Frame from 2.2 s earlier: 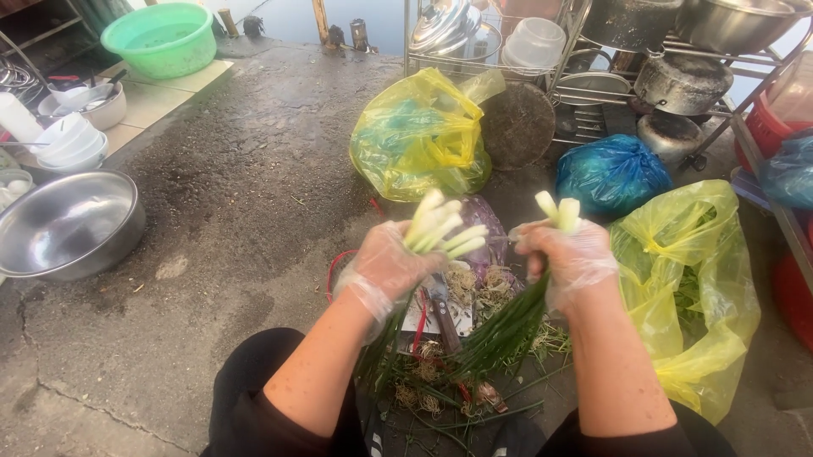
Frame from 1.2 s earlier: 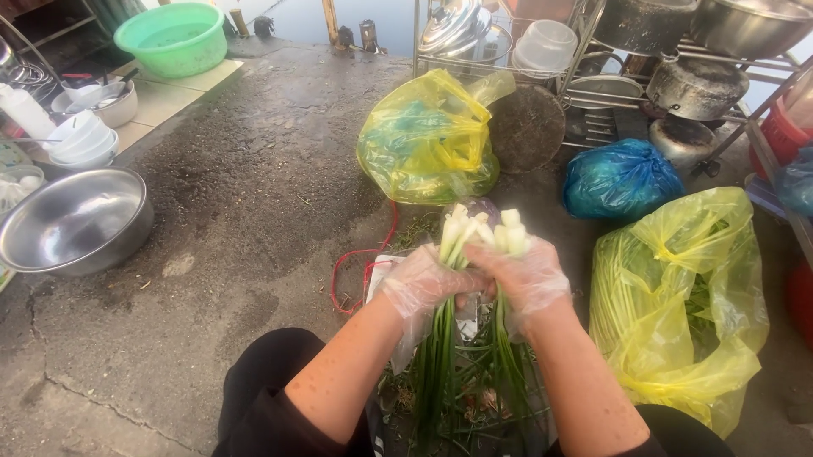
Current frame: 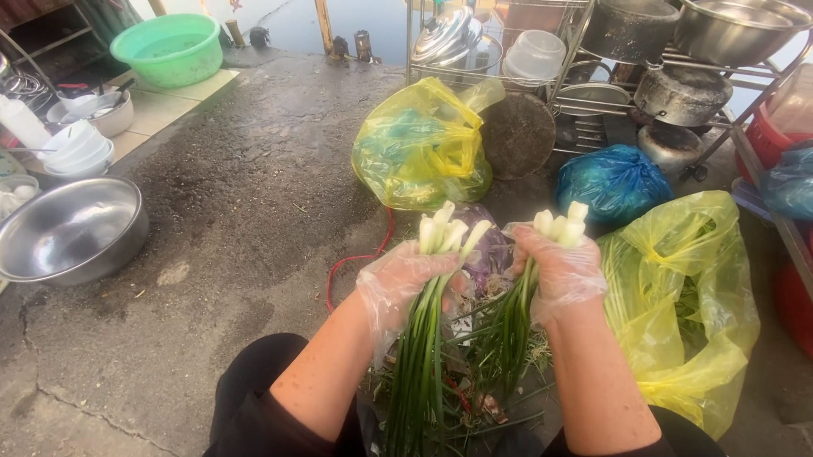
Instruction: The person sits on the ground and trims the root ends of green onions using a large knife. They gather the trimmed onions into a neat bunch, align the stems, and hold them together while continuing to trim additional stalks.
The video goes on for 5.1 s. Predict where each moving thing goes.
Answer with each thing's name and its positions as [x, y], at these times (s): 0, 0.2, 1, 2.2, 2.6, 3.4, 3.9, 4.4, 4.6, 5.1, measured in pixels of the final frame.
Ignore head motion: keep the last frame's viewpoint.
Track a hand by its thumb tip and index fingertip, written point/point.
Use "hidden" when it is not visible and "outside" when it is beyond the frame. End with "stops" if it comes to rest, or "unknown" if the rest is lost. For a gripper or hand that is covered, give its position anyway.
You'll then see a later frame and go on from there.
bunch of green onions: [438, 311] [452, 308] [465, 307] [485, 303] [490, 302] [496, 304] [505, 304] [497, 299] [512, 303] [528, 315]
left hand: [464, 254]/[462, 253] [471, 265]/[467, 263] [479, 255]/[475, 251] [466, 270]/[467, 262] [469, 273]/[454, 260] [461, 269]/[453, 257] [463, 269]/[454, 259] [459, 271]/[459, 267] [467, 282]/[463, 273] [450, 249]/[463, 251]
right hand: [511, 229]/[528, 231] [493, 230]/[506, 230] [486, 245]/[505, 236] [476, 257]/[490, 248] [470, 247]/[494, 245] [505, 247]/[525, 243] [520, 239]/[533, 235] [489, 256]/[516, 248] [496, 250]/[521, 242] [513, 241]/[526, 238]

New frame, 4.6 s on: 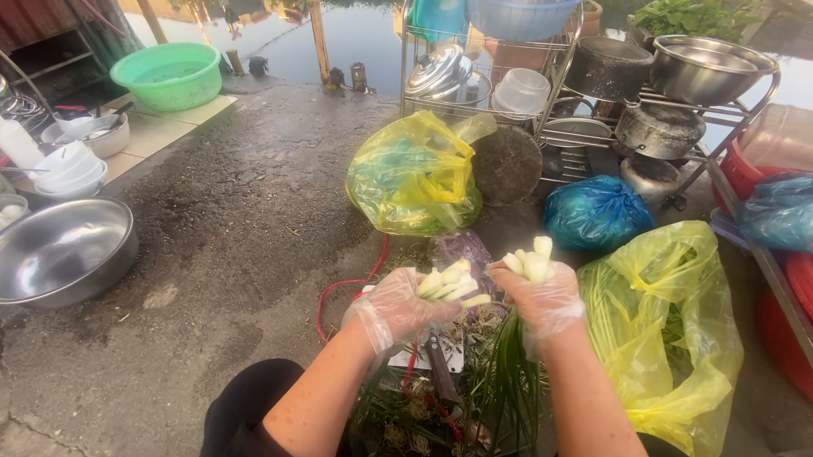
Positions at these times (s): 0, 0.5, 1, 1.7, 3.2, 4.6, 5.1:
bunch of green onions: [502, 330] [517, 343] [476, 334] [485, 342] [488, 331] [472, 342] [487, 335]
left hand: [458, 309]/[454, 300] [442, 277]/[454, 278] [473, 299]/[469, 293] [471, 295]/[463, 290] [470, 280]/[461, 287] [479, 295]/[475, 315] unknown
right hand: [485, 278]/[509, 270] [501, 269]/[514, 267] [472, 273]/[485, 273] [480, 265]/[491, 287] [487, 272]/[503, 261] [486, 266]/[497, 252] unknown

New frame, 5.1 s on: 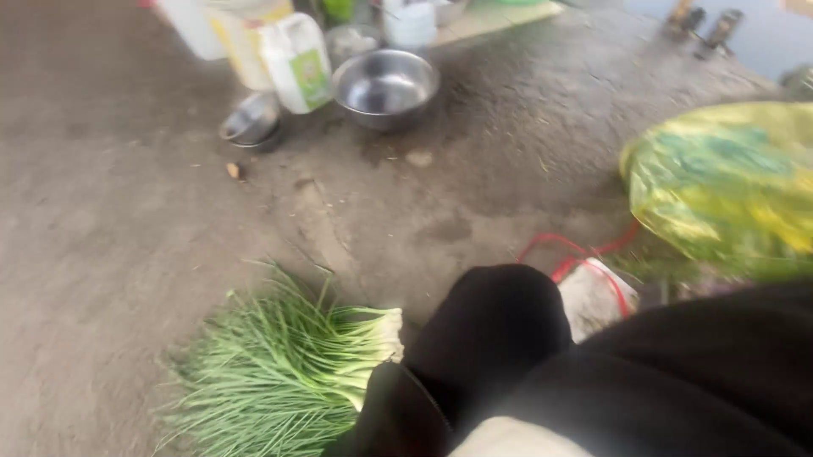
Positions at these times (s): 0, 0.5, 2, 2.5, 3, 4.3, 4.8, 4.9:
bunch of green onions: outside outside [757, 417] outside outside outside outside outside

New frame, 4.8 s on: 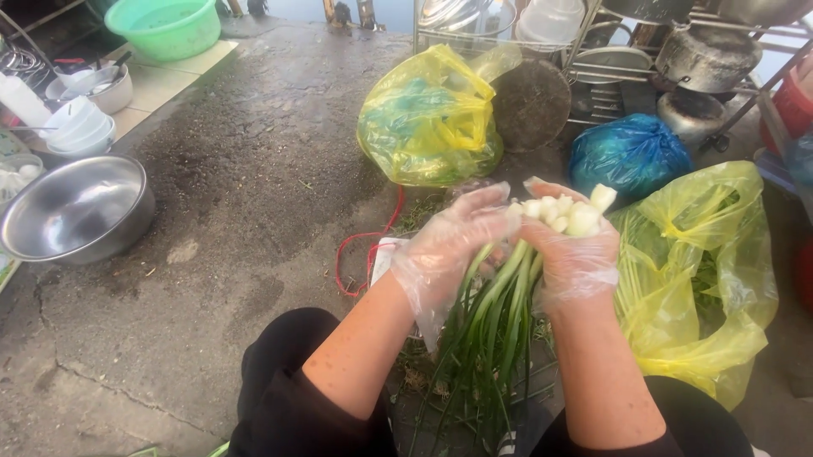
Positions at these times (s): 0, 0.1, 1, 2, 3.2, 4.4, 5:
bunch of green onions: [511, 286] [514, 282] [538, 294] [496, 308] [307, 247] [304, 242] [309, 240]
left hand: [519, 207]/[518, 215] [527, 241]/[506, 218] [497, 206]/[492, 205] [531, 268]/[543, 243] [170, 149]/[177, 143] [161, 146]/[164, 143] [166, 146]/[168, 134]
right hand: [491, 223]/[530, 188] [518, 215]/[554, 187] [541, 218]/[579, 186] [509, 222]/[557, 169] [512, 254]/[512, 248] [430, 290]/[432, 263] [482, 274]/[475, 263]

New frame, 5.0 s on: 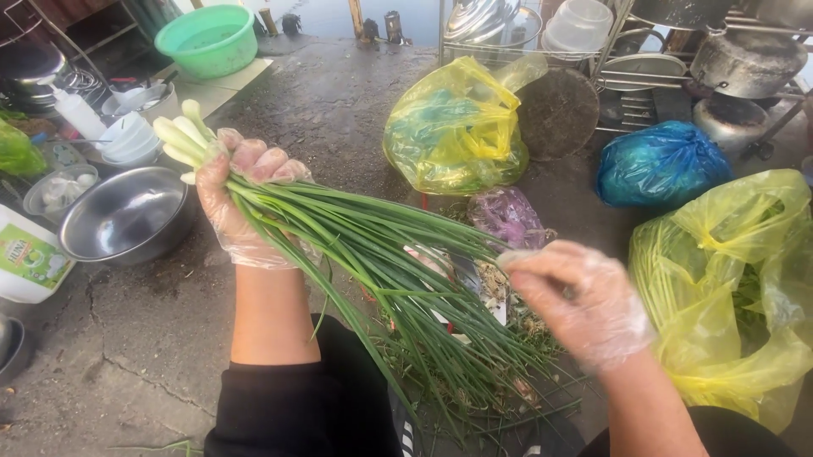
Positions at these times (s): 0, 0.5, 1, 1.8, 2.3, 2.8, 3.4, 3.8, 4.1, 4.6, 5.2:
bunch of green onions: [343, 241] [363, 245] [372, 247] [360, 243] [356, 237] [358, 250] [360, 246] [359, 243] [358, 243] [365, 248] [358, 240]
left hand: [221, 153]/[223, 143] [257, 151]/[259, 148] [271, 152]/[271, 152] [254, 148]/[252, 155] [231, 153]/[235, 142] [222, 165]/[228, 151] stops
right hand: [509, 277]/[502, 266] [476, 269]/[478, 248] [476, 267]/[472, 247] [581, 229]/[577, 216] [562, 260]/[557, 245] [516, 325]/[500, 314] [480, 319]/[473, 301] [468, 296]/[470, 302] [533, 264]/[523, 259] [522, 252]/[514, 236] [562, 240]/[549, 233]

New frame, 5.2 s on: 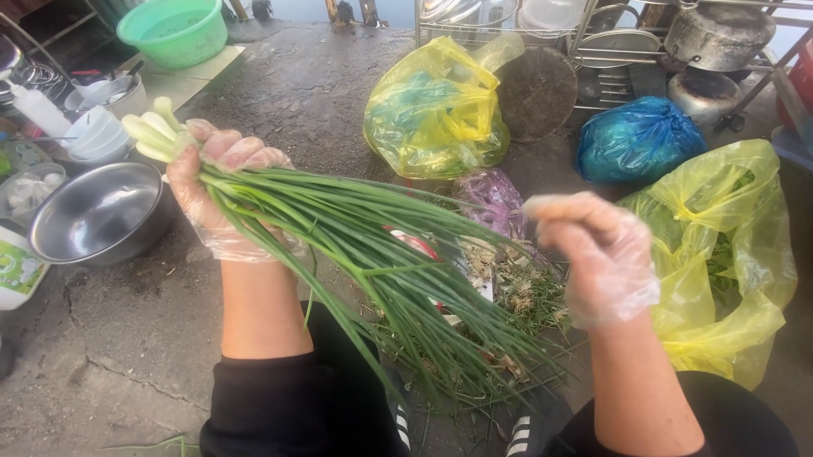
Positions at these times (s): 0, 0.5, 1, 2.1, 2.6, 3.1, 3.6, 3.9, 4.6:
left hand: [187, 151]/[190, 134] [198, 146]/[202, 131] [205, 148]/[211, 130] [180, 150]/[183, 141] [183, 155]/[186, 140] [180, 155]/[184, 140] [177, 146]/[175, 144] [177, 149]/[173, 139] [178, 152]/[181, 143]
right hand: [544, 218]/[531, 212] [530, 221]/[524, 200] [500, 229]/[490, 210] [582, 230]/[571, 234] [608, 210]/[596, 199] [531, 249]/[523, 251] [522, 249]/[516, 236] [485, 297]/[482, 268] [463, 281]/[466, 272]

